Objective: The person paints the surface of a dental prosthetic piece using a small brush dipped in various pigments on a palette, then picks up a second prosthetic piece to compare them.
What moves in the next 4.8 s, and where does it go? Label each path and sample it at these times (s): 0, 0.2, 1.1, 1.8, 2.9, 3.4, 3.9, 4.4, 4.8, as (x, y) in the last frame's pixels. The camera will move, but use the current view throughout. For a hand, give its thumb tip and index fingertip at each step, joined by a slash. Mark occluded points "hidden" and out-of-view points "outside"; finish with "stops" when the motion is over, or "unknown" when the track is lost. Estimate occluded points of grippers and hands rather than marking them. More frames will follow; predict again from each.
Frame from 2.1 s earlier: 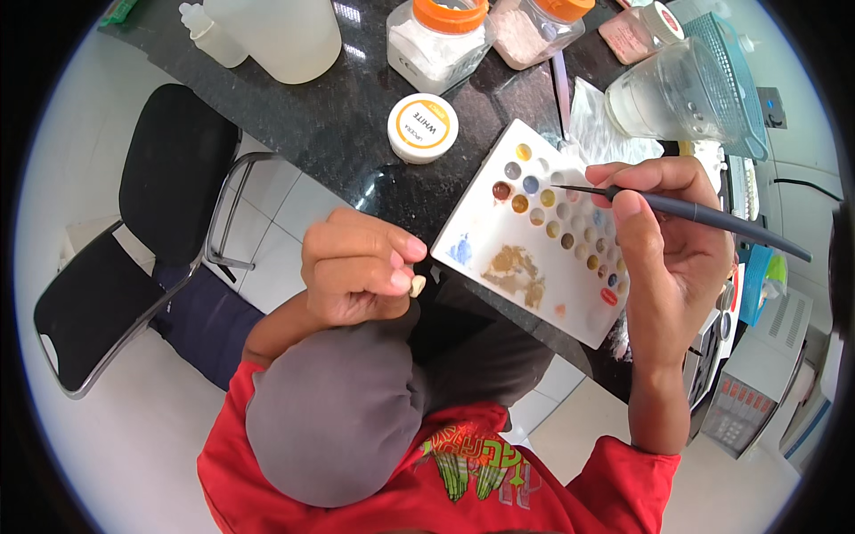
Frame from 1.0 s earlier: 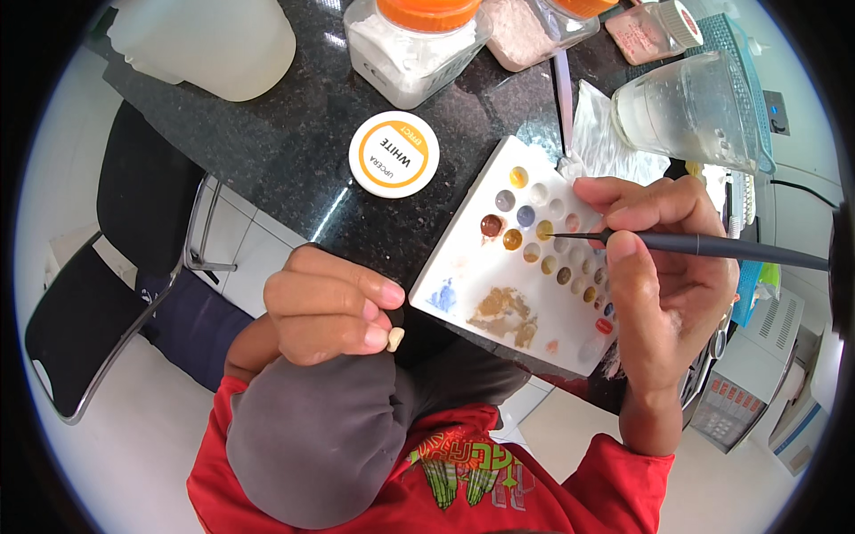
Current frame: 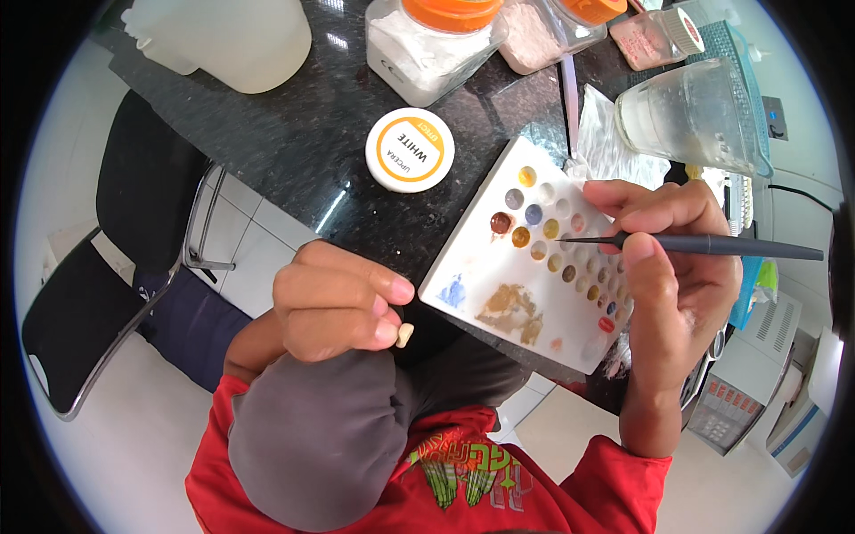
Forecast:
small ivory dental crown: (405, 335) (412, 325) (476, 351) (475, 354) (473, 353) (472, 353) (472, 352) (452, 352) (451, 352)
dark gray fine-tipped brush: (695, 244) (713, 317) (546, 425) (538, 427) (538, 428) (538, 428) (537, 428) (606, 412) (703, 375)
left hand: (412, 309)/(389, 323) (416, 311)/(392, 313) (474, 336)/(458, 344) (475, 343)/(461, 341) (474, 343)/(459, 341) (474, 343)/(459, 341) (473, 342)/(455, 340) (448, 340)/(429, 334) (450, 336)/(432, 334)
right hand: (637, 239)/(635, 222) (699, 311)/(684, 258) (519, 414)/(552, 420) (508, 413)/(539, 420) (506, 413)/(539, 419) (506, 414)/(537, 418) (506, 414)/(539, 419) (587, 419)/(611, 390) (686, 375)/(681, 325)

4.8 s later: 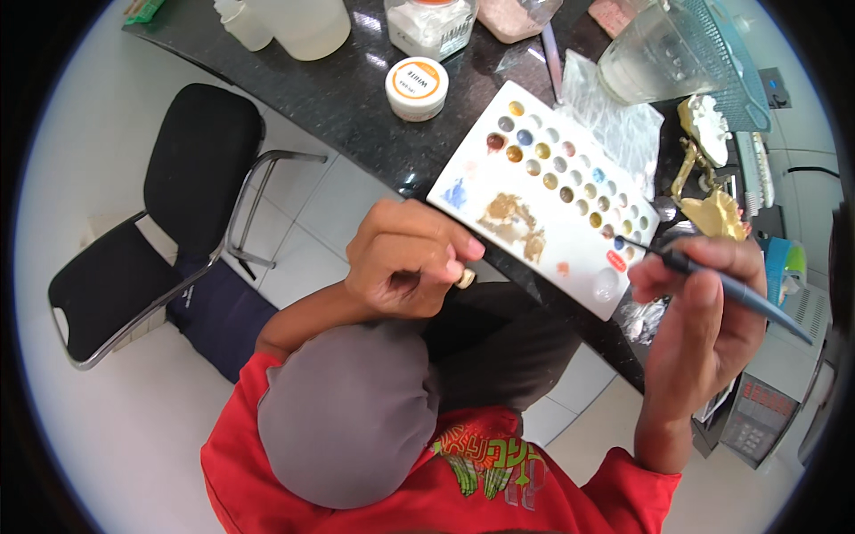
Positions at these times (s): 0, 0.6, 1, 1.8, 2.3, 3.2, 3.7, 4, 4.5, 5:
small ivory dental crown: (465, 279) (469, 296) (462, 296) (465, 296) (470, 296) (480, 279) stops
dark gray fine-tipped brush: (721, 282) (675, 154) (672, 158) (672, 163) (700, 185) (558, 364) stops
left hand: (465, 262)/(448, 260) (478, 279)/(453, 276) (472, 285)/(449, 279) (473, 283)/(450, 278) (478, 280)/(455, 277) (481, 271)/(465, 265) (481, 275)/(467, 266) unknown
right hand: (699, 272)/(688, 238) (622, 140)/(619, 144) (609, 147)/(611, 150) (611, 151)/(611, 150) (660, 170)/(653, 161) (525, 352)/(559, 341) (521, 353)/(555, 342) stops

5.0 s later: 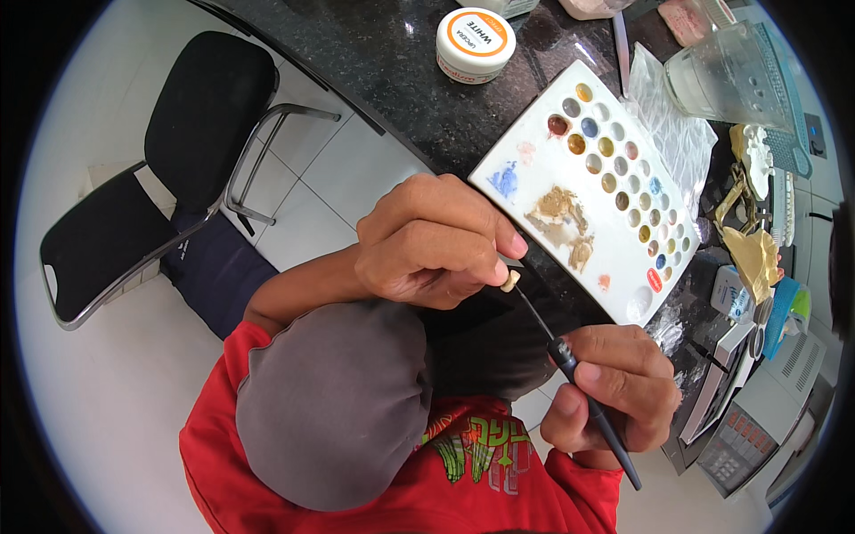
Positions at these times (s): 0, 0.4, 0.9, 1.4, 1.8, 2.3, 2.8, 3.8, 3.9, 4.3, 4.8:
small ivory dental crown: (509, 280) (507, 278) (501, 270) (474, 261) (385, 188) (347, 178) (275, 220) (537, 361) (550, 367) (589, 385) (613, 368)
dark gray fine-tipped brush: (580, 384) (623, 384) (647, 376) (658, 373) (655, 378) (646, 382) (619, 422) (690, 448) (693, 452) (688, 500) (653, 450)
right hand: (541, 370)/(585, 364) (593, 386)/(632, 368) (649, 398)/(663, 349) (645, 362)/(674, 334) (653, 366)/(670, 334) (649, 380)/(664, 335) (595, 382)/(637, 388) (699, 436)/(701, 434) (702, 437)/(702, 436) (695, 494)/(704, 484) (643, 434)/(666, 429)

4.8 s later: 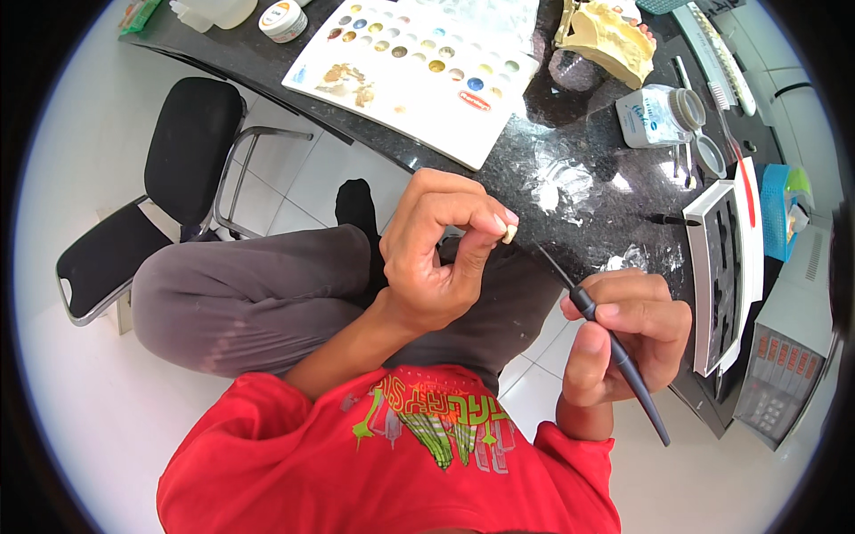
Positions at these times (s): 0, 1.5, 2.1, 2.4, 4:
dark gray fine-tipped brush: (611, 340) (590, 331) stops
right hand: (583, 315)/(618, 301) (555, 307)/(590, 306) stops

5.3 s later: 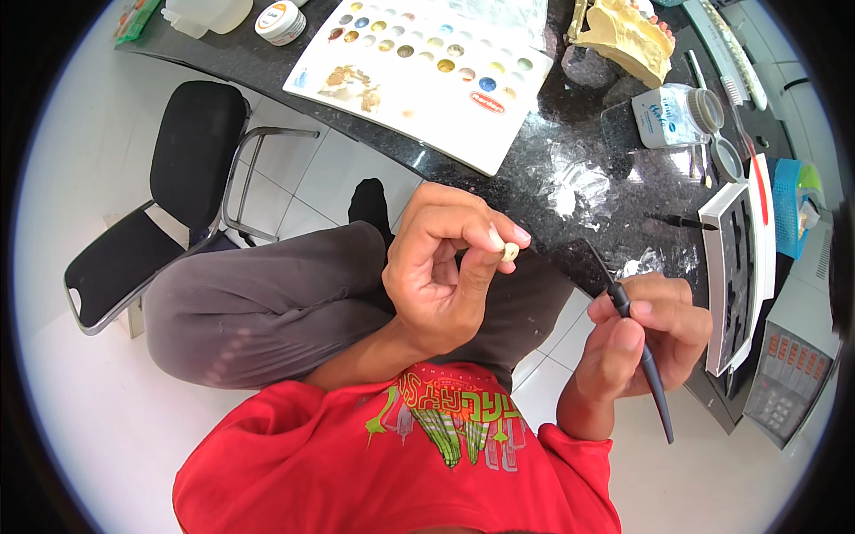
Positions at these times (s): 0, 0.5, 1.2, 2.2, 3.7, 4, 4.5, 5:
small ivory dental crown: (510, 251) (483, 255) (498, 255) (493, 234) (497, 235) (495, 237) (474, 230) (435, 215)
dark gray fine-tipped brush: (640, 339) (641, 330) (654, 318) (599, 316) (593, 322) (592, 319) (599, 302) (741, 435)
left hand: (503, 241)/(488, 235) (475, 244)/(475, 237) (490, 242)/(484, 237) (483, 226)/(472, 223) (487, 230)/(472, 225) (487, 230)/(472, 225) (466, 218)/(455, 215) (435, 205)/(428, 197)
right hand: (614, 316)/(645, 301) (628, 307)/(655, 284) (633, 287)/(668, 273) (573, 305)/(598, 278) (558, 295)/(582, 280) (558, 293)/(582, 278) (558, 284)/(579, 265) (752, 408)/(754, 404)

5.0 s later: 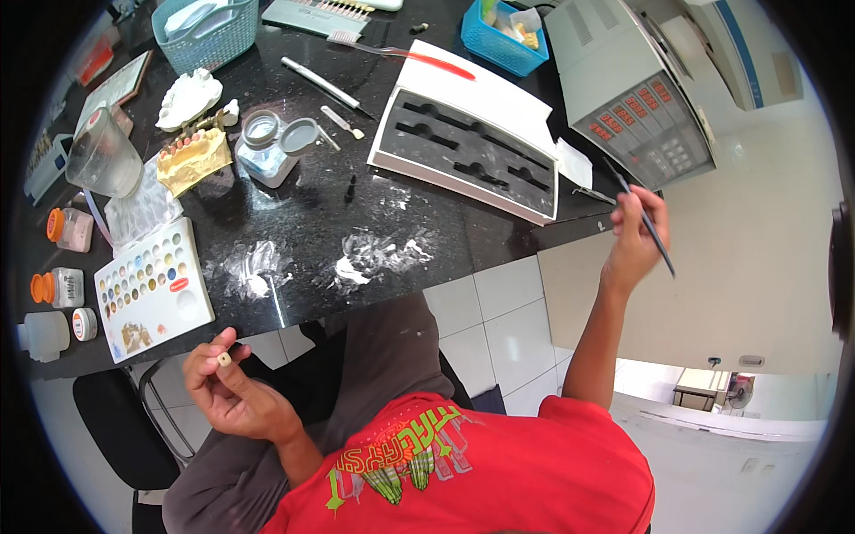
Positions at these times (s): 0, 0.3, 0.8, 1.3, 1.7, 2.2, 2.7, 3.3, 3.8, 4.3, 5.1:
small ivory dental crown: (224, 359) (226, 352) (248, 336) (260, 339) (259, 338) (260, 337) (208, 370) (232, 335) (232, 336) (190, 479) (178, 379)
dark gray fine-tipped brush: (645, 218) (602, 178) (646, 229) (332, 329) (321, 337) (314, 340) (328, 283) (316, 283) (317, 283) (302, 299) (241, 300)
left hand: (217, 355)/(214, 353) (219, 351)/(216, 349) (240, 337)/(234, 336) (253, 336)/(246, 347) (253, 332)/(247, 343) (255, 330)/(248, 342) (203, 372)/(206, 366) (228, 341)/(221, 343) (226, 341)/(217, 345) (183, 473)/(179, 482) (171, 375)/(170, 374)
right hand: (628, 193)/(628, 187) (590, 169)/(590, 168) (640, 194)/(630, 175) (309, 336)/(309, 312) (300, 342)/(299, 319) (288, 344)/(302, 313) (302, 284)/(312, 257) (294, 286)/(297, 253) (296, 284)/(299, 255) (273, 301)/(278, 259) (221, 301)/(226, 271)

